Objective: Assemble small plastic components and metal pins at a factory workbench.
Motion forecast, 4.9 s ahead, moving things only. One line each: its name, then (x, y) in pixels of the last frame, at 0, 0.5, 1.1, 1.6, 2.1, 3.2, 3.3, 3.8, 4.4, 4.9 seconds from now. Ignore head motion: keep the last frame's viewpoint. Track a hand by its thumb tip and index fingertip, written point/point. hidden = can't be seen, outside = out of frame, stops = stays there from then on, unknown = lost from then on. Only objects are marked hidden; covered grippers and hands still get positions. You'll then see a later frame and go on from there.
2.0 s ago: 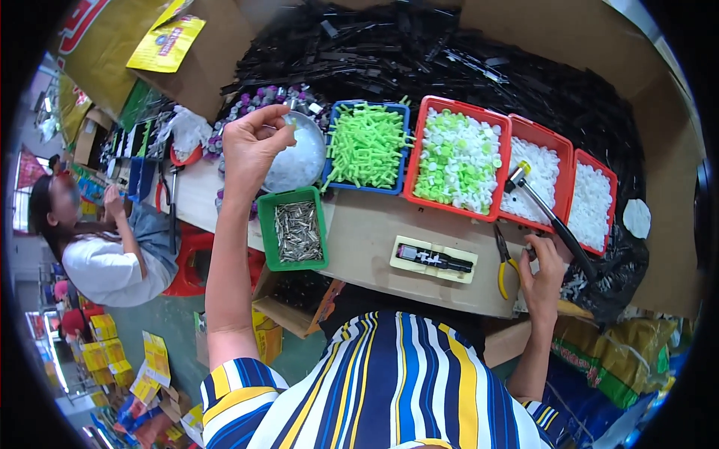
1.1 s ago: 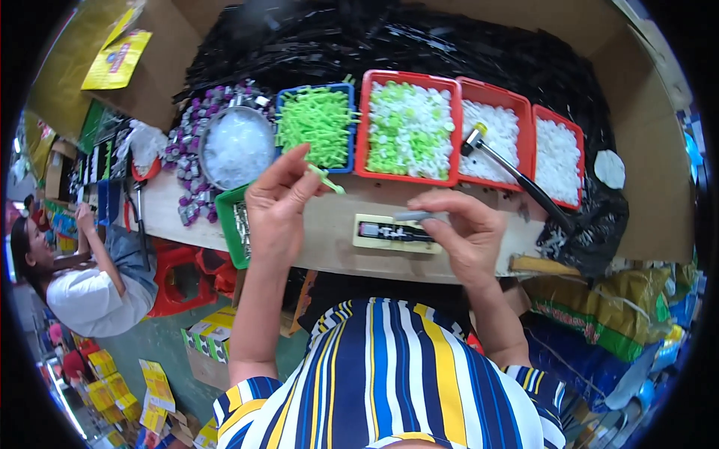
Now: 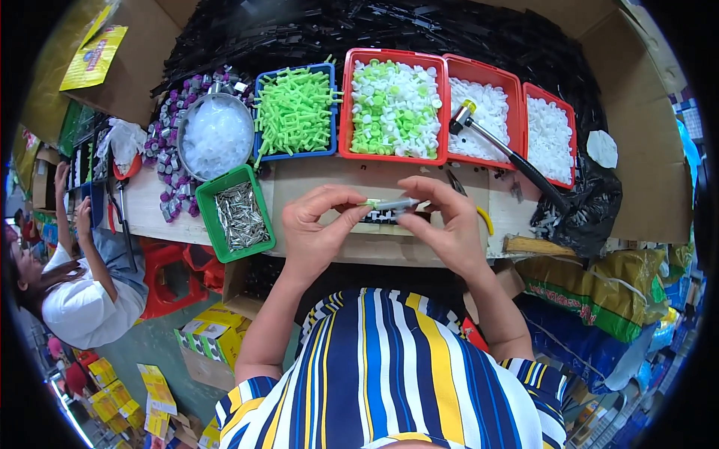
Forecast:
green plastic rod: (372, 203) hidden hidden (395, 215) stops
grey plastic tube: (393, 204) (393, 213) (416, 216) stops
left hand: (363, 208)/(360, 197) (369, 213)/(368, 204) (379, 224)/(382, 206) (381, 236)/(386, 226) stops
right hand: (401, 219)/(401, 190) (409, 234)/(409, 206) (429, 235)/(431, 212) (429, 235)/(432, 213) (425, 237)/(424, 214) (427, 235)/(427, 216) (428, 234)/(428, 215) (422, 235)/(422, 221) (423, 232)/(422, 215) (405, 223)/(407, 214)

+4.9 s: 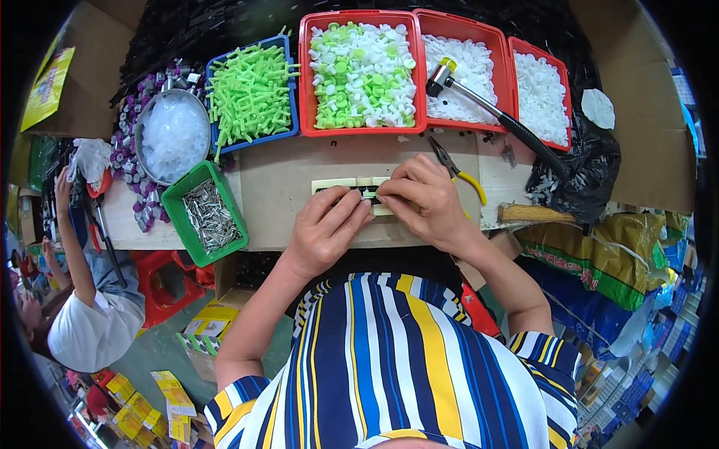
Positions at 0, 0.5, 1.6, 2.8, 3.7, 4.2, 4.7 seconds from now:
black plastic casing cover: hidden hidden hidden hidden hidden (353, 180) (375, 164)
left hand: (364, 217)/(365, 203) (362, 216)/(365, 203) (372, 198)/(374, 190) (372, 201)/(372, 188) (323, 199)/(319, 177) (302, 172)/(297, 144) (321, 161)/(329, 157)
right hand: (386, 200)/(387, 191) (405, 211)/(405, 186) (417, 203)/(411, 189) (417, 209)/(411, 177) outside (389, 187)/(384, 179) (412, 180)/(400, 144)

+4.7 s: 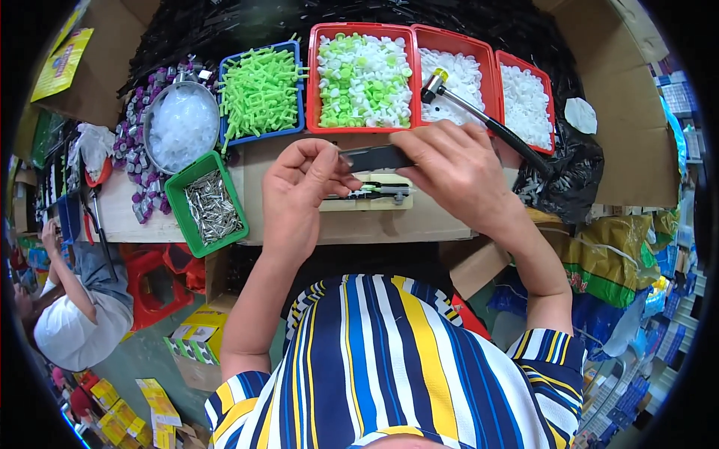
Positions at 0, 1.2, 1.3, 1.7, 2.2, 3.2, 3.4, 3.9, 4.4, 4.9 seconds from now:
black plastic casing cover: (376, 158) (398, 184) (383, 186) (355, 191) (357, 191) (368, 189) stops
yellow-tipped mallet with black handle: (486, 120) (486, 120) (486, 120) (486, 120) (486, 120) (486, 120) (487, 120) (460, 189) (459, 208) (447, 207)
left hand: (328, 152)/(334, 151) (328, 192)/(333, 174) (314, 191)/(317, 173) (309, 197)/(310, 179) (334, 205)/(339, 188) (362, 215)/(364, 195) stops
right hand: (409, 175)/(399, 140) (415, 203)/(415, 175) (400, 200)/(401, 173) (373, 206)/(371, 181) (368, 205)/(364, 180) (426, 166)/(422, 138) (484, 127)/(484, 108) (465, 192)/(459, 171) (453, 215)/(439, 182) (448, 213)/(434, 184)

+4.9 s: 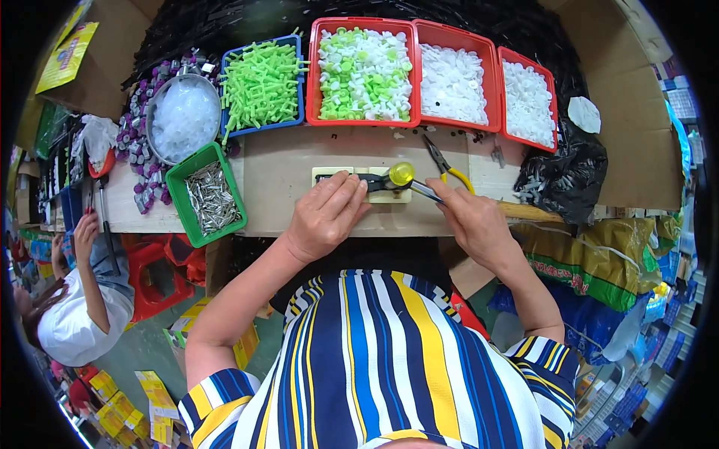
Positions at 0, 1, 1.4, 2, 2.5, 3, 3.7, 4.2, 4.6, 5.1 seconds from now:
black casing half with inner mechanism: hidden hidden hidden hidden hidden hidden (348, 203) (347, 209) (351, 208) (352, 182)
black plastic casing cover: (368, 182) (368, 182) (368, 182) (368, 182) (368, 182) (388, 188) (348, 201) (346, 207) (351, 205) (352, 180)
yellow-tipped mallet with black handle: (446, 202) (427, 185) (440, 202) (468, 208) (468, 201) (498, 179) (509, 190) (519, 191) stops
left hand: (361, 204)/(363, 184) (362, 214)/(372, 196) (345, 205)/(346, 191) (365, 204)/(366, 185) (379, 206)/(378, 187) (382, 193)/(382, 172) (337, 186)/(358, 168) (335, 196)/(352, 185) (340, 190)/(362, 184) (367, 194)/(370, 166)
right hand: (447, 209)/(433, 179) (428, 190)/(406, 163) (439, 201)/(420, 171) (466, 207)/(456, 177) (475, 200)/(467, 172) (499, 190)/(496, 185) (473, 169)/(475, 157) (460, 148)/(461, 148) (457, 145)/(463, 147) (431, 167)/(433, 162)

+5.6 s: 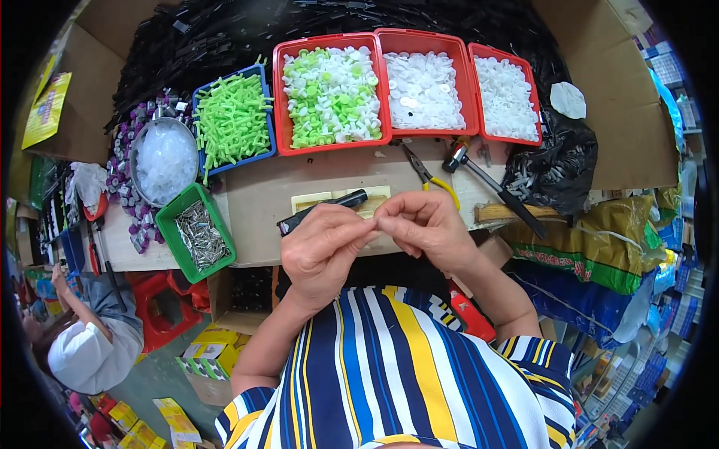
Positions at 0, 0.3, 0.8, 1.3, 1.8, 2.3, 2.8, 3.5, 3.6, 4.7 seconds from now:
tiny black ring: (376, 224) (351, 228) (345, 224) (339, 228) (332, 230) (343, 228) (340, 232) hidden hidden (344, 217)
left hand: (372, 235)/(369, 221) (350, 233)/(343, 225) (339, 232)/(339, 220) (332, 234)/(332, 221) (327, 235)/(327, 223) (334, 234)/(337, 222) (331, 239)/(331, 227) (369, 229)/(374, 221) (368, 227)/(373, 219) (333, 224)/(336, 208)
right hand: (383, 216)/(376, 217) (414, 158)/(405, 145) (434, 156)/(433, 147) (439, 163)/(435, 158) (434, 160)/(434, 156) (447, 152)/(450, 148) (440, 157)/(443, 155) (462, 171)/(454, 150) (460, 168)/(453, 149) (370, 226)/(366, 215)

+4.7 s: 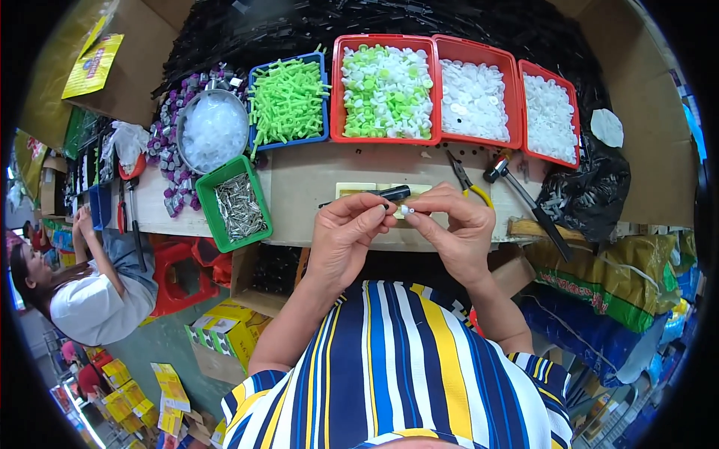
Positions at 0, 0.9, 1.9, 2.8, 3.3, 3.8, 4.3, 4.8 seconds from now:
black casing half with inner mechanism: (373, 196) (373, 196) (373, 196) (378, 192) (391, 228) (402, 233) (410, 238) (409, 235)
black plastic casing cover: (373, 195) (373, 195) (373, 195) (377, 192) (388, 227) (399, 233) (406, 238) (406, 235)
small white plastic cap: (403, 211) (394, 225) (407, 220) (435, 202) (422, 196) stops
tiny black ring: (386, 207) (388, 226) (406, 222) (434, 204) hidden hidden hidden hidden
left hand: (375, 211)/(380, 197) (391, 238)/(383, 226) (396, 236)/(399, 217) (384, 204)/(380, 180) (395, 199)/(410, 198) (404, 205)/(415, 204) (411, 209)/(422, 204) (414, 213)/(422, 211)
right hand: (410, 219)/(408, 207) (400, 226)/(396, 218) (417, 219)/(407, 214) (444, 202)/(437, 195) (430, 198)/(425, 190) (425, 203)/(427, 195) (429, 205)/(433, 201) (432, 211)/(436, 200)

